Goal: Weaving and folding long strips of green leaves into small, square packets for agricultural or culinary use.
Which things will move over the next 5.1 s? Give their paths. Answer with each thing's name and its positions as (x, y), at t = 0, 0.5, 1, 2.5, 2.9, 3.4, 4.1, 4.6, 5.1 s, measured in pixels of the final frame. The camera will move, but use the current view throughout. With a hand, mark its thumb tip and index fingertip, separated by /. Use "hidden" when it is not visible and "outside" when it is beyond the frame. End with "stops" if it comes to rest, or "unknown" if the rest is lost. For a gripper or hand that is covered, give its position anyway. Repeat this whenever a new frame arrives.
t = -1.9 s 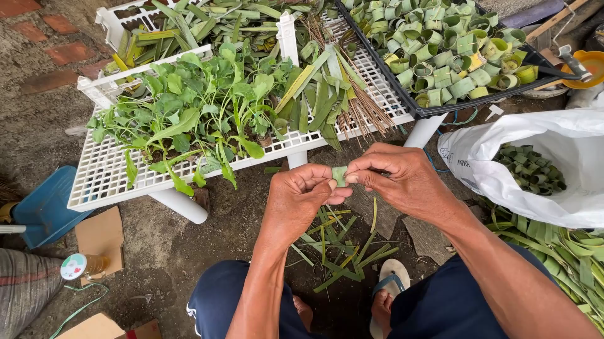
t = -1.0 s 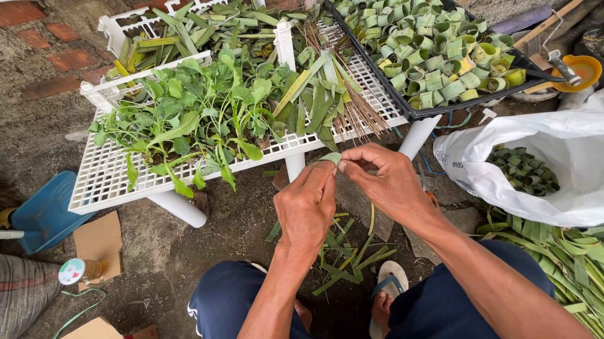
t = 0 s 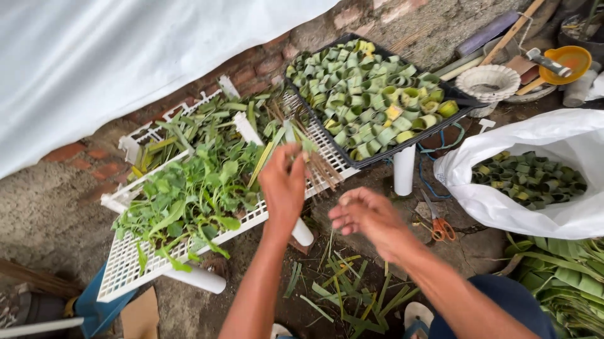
bunch of green leaf strips: hidden hidden hidden hidden hidden (254, 173) (255, 188) (259, 182) (259, 190)
left hand: (300, 153)/(303, 148) (323, 79)/(328, 70) (250, 195)/(255, 190) (246, 213)/(249, 219) (247, 213)/(251, 221) (260, 215)/(260, 227) (239, 183)/(262, 180) (263, 182)/(263, 172) (272, 189)/(270, 179)
right hand: (345, 207)/(338, 207) (352, 210)/(340, 206) (350, 213)/(347, 209) (294, 202)/(283, 185) (291, 191)/(285, 177) (286, 180)/(279, 179) (268, 212)/(253, 202) (293, 194)/(279, 181) (272, 179)/(279, 173)

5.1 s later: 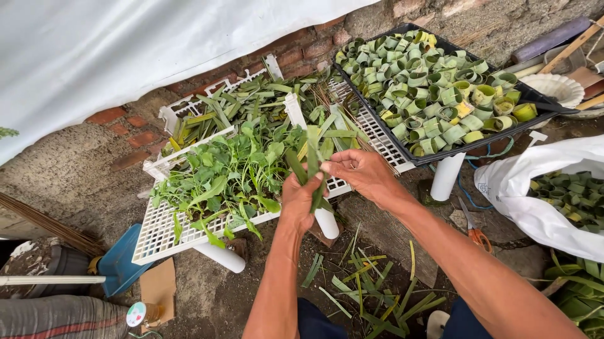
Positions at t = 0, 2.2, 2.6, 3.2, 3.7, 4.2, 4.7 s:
bunch of green leaf strips: (308, 174) (325, 181) (319, 188) (322, 202) (317, 206) (304, 200) (310, 180)
left hand: (321, 175)/(318, 165) (326, 168)/(333, 166) (328, 184)/(330, 173) (333, 188)/(337, 184) (338, 194)/(337, 195) (288, 180)/(300, 175) (314, 177)/(322, 165)

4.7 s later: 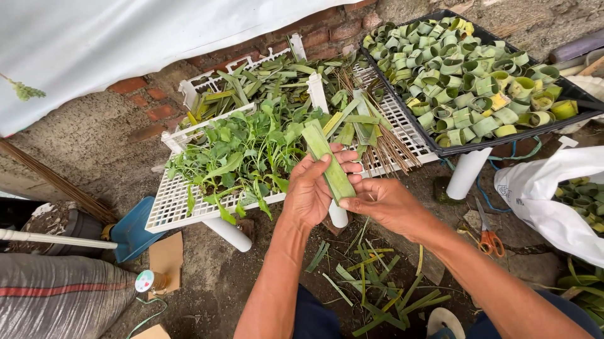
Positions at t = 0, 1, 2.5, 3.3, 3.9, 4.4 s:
bunch of green leaf strips: (328, 162) (333, 176) (315, 172) (322, 177) (314, 174) (305, 169)
green leaf strip rolled into a ring: hidden (364, 171) (359, 175) (357, 180) (353, 180) (343, 166)
left hand: (333, 158)/(342, 146) (351, 173)/(356, 172) (343, 174)/(343, 164) (345, 181)/(351, 164) (351, 183)/(345, 177) (344, 174)/(339, 169)
right hand: (349, 202)/(346, 195) (376, 148)/(376, 147) (368, 174)/(362, 160) (363, 177)/(360, 169) (366, 173)/(357, 169) (367, 173)/(359, 157)

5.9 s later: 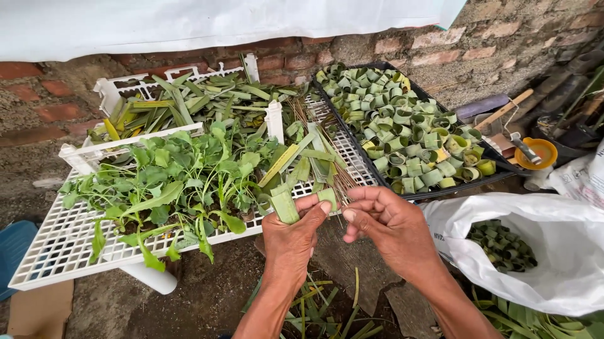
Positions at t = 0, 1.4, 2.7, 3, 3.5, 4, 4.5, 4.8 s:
bunch of green leaf strips: (285, 207) (297, 219) (284, 217) (285, 218) (291, 215) (326, 229) (329, 237) (319, 244)
green leaf strip rolled into a ring: (327, 199) (329, 202) (321, 222) (321, 226) (324, 216) (330, 206) (341, 214) (345, 220)
left hand: (327, 207)/(320, 198) (327, 219)/(326, 209) (316, 232)/(321, 224) (318, 236)/(324, 227) (325, 228)/(326, 218) (326, 224)/(333, 212) (330, 228)/(344, 219) (334, 232)/(340, 226)
right hand: (348, 217)/(346, 192) (341, 221)/(334, 214) (335, 228)/(329, 231) (335, 227)/(329, 229) (336, 229)/(332, 223) (343, 222)/(339, 217) (346, 229)/(339, 230) (352, 224)/(348, 226)

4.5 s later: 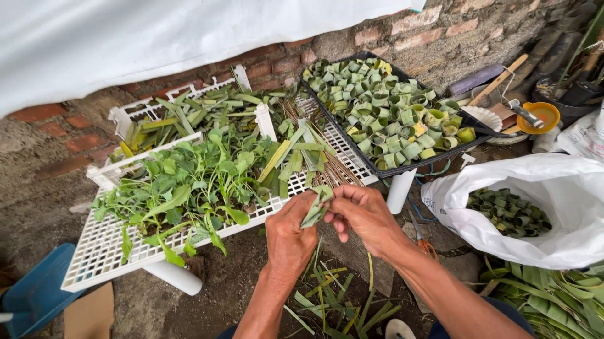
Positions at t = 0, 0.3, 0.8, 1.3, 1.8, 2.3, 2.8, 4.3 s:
bunch of green leaf strips: (314, 213) (305, 220) (341, 92) (332, 82) (292, 207) (285, 256) (269, 224) (284, 232)
thin brown pinning stick: hidden hidden (398, 199) (390, 181) (355, 210) (317, 242) (301, 222) hidden
left hand: (315, 205)/(325, 196) (317, 208)/(323, 202) (355, 101)/(351, 96) (352, 73)/(352, 73) (301, 197)/(308, 194) (294, 242)/(302, 232) (300, 228)/(300, 229) (316, 237)/(315, 241)
right hand: (331, 206)/(325, 207) (338, 201)/(334, 203) (398, 189)/(396, 187) (397, 180)/(392, 177) (369, 199)/(362, 190) (316, 221)/(311, 215) (308, 224)/(303, 217) (332, 215)/(323, 198)

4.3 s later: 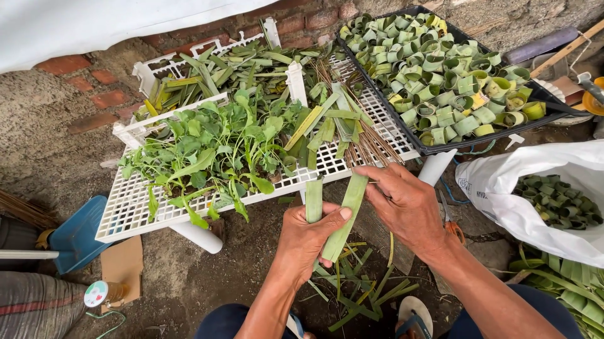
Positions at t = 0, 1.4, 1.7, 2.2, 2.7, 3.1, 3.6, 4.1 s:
bunch of green leaf strips: (314, 203) (319, 200) (310, 192) (315, 193) (313, 188) (308, 186) (310, 193) (319, 194)
green leaf strip rolled into a ring: (345, 217) (347, 203) (345, 206) (349, 217) (361, 188) (351, 198) stops
left hand: (349, 211)/(347, 216) (343, 207)/(344, 212) (341, 194)/(343, 204) (349, 201)/(351, 207) (336, 194)/(344, 192) (335, 195)/(333, 182) (332, 192)/(343, 190) (354, 206)/(351, 203)
right hand: (368, 189)/(360, 170) (360, 190)/(356, 178) (367, 184)/(363, 166) (363, 176)/(356, 169) (359, 184)/(359, 175) (346, 203)/(345, 191) (354, 200)/(353, 187) (357, 197)/(353, 188)

